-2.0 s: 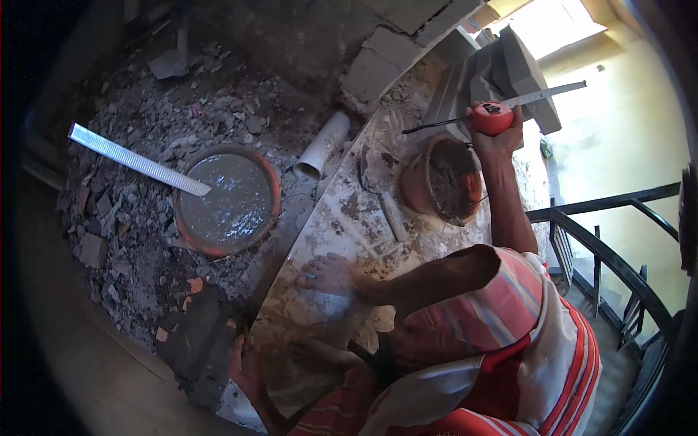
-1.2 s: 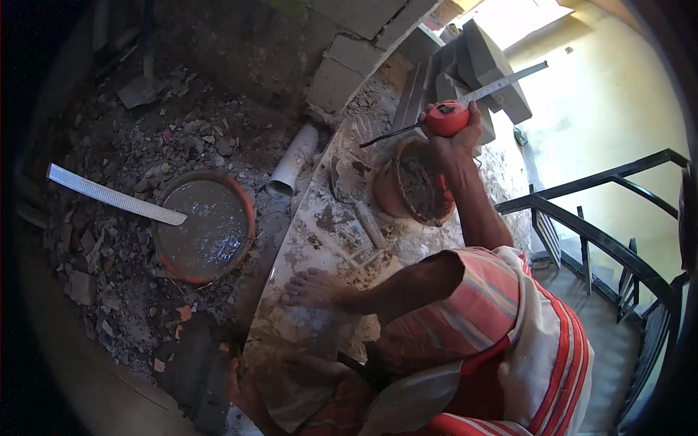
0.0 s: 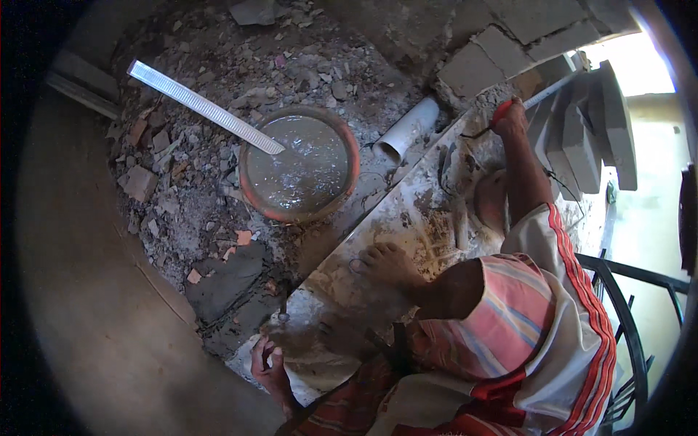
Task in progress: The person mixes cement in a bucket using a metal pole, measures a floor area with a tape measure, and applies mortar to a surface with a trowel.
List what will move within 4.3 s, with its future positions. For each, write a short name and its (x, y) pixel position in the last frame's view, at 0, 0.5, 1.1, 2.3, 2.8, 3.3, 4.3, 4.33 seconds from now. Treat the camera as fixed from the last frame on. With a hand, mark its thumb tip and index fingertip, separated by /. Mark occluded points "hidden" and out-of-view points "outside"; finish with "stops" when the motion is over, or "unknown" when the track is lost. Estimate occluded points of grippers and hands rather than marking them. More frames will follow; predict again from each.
steel trowel with wooden handle: (454, 177) (454, 177) (454, 177) (454, 177) (454, 177) (454, 177) (474, 159) (474, 157)
left hand: (277, 348)/(266, 338) (295, 372)/(288, 366) (275, 345)/(249, 345) (241, 336)/(236, 331) (252, 331)/(237, 325) (277, 300)/(249, 299) (258, 340)/(238, 344) (262, 340)/(244, 344)
right hand: (514, 99)/(512, 106) (493, 120)/(497, 115) (492, 112)/(493, 109) (475, 102)/(476, 97) (434, 182)/(439, 163) (445, 192)/(457, 163) (474, 177)/(478, 159) (475, 178)/(479, 160)

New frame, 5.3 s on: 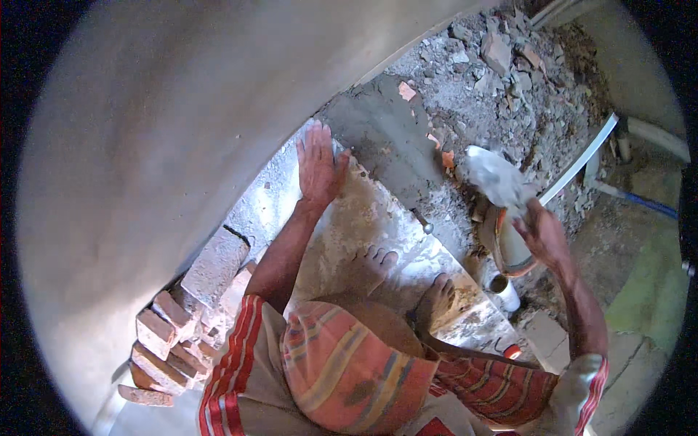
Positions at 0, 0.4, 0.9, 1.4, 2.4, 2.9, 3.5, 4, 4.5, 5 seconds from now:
steel trowel with wooden handle: (498, 181) (391, 108) (383, 111) (380, 107) (387, 109) (399, 108) (421, 103) (385, 120) (394, 145) (417, 168)
left hand: (347, 154)/(325, 127) (357, 151)/(329, 124) (355, 152)/(325, 124) (358, 154)/(324, 124) (353, 133)/(348, 115) (355, 125)/(348, 114) (386, 140)/(379, 122) (352, 155)/(332, 129) (356, 163)/(342, 138) (344, 152)/(336, 134)
right hand: (517, 220)/(527, 206) (433, 132)/(434, 120) (424, 135)/(423, 129) (422, 128)/(416, 117) (427, 131)/(425, 123) (437, 142)/(438, 130) (448, 146)/(455, 132) (418, 150)/(423, 142) (438, 171)/(432, 160) (459, 200)/(460, 184)

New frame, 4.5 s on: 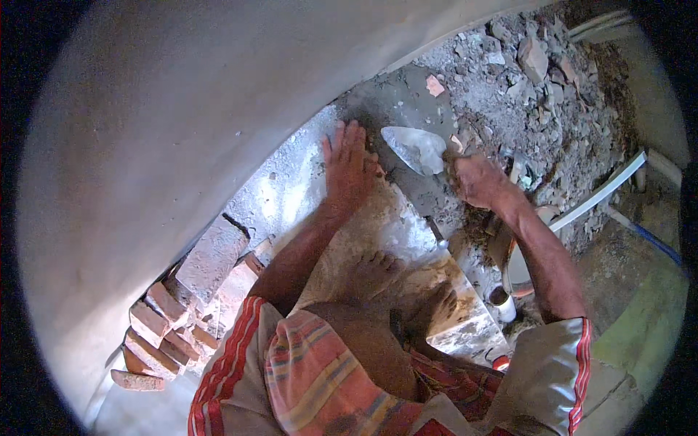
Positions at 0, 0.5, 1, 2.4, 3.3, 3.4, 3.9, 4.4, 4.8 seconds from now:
steel trowel with wooden handle: (419, 150) (444, 180) (428, 166) (509, 189) (513, 263) (513, 266) (526, 265) (463, 192) (441, 161)
left hand: (372, 159)/(360, 130) (360, 145)/(354, 125) (357, 138)/(352, 123) (324, 164)/(321, 149) (326, 180)/(321, 158) (324, 179)/(320, 158) (327, 183)/(322, 161) (336, 183)/(330, 161) (340, 184)/(333, 162)
right hand: (459, 179)/(454, 165) (476, 212)/(479, 195) (463, 193)/(464, 182) (527, 232)/(529, 223) (514, 291)/(520, 278) (515, 292)/(521, 278) (525, 297)/(532, 283) (491, 243)/(495, 229) (468, 214)/(470, 194)

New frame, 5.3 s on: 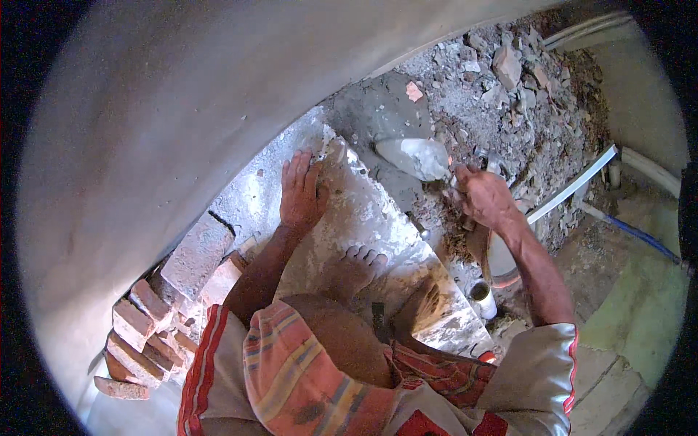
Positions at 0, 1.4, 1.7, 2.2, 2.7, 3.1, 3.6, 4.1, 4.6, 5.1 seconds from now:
steel trowel with wooden handle: (419, 159) (435, 170) (394, 128) (397, 138) (414, 167) (427, 164) (428, 191) (429, 195) (411, 159) (377, 110)
left hand: (325, 184)/(317, 162) (315, 185)/(311, 165) (311, 185)/(306, 166) (306, 184)/(304, 164) (310, 183)/(306, 163) (315, 184)/(312, 164) stops
right hand: (461, 193)/(460, 175) (474, 192)/(475, 182) (420, 159)/(422, 149) (422, 174)/(423, 159) (440, 204)/(439, 189) (453, 209)/(460, 196) (446, 229)/(449, 221) (473, 226)/(472, 211) (457, 155)/(456, 150) (429, 117)/(420, 111)

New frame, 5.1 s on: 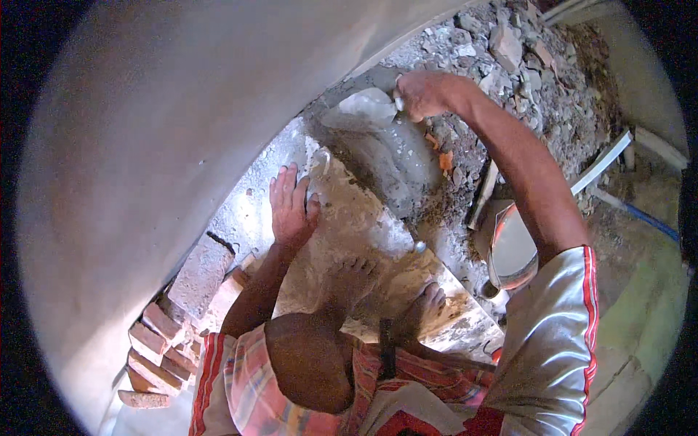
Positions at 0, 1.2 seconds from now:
steel trowel with wooden handle: (363, 111) (398, 172)
right hand: (420, 114)/(411, 107) (446, 167)/(444, 164)

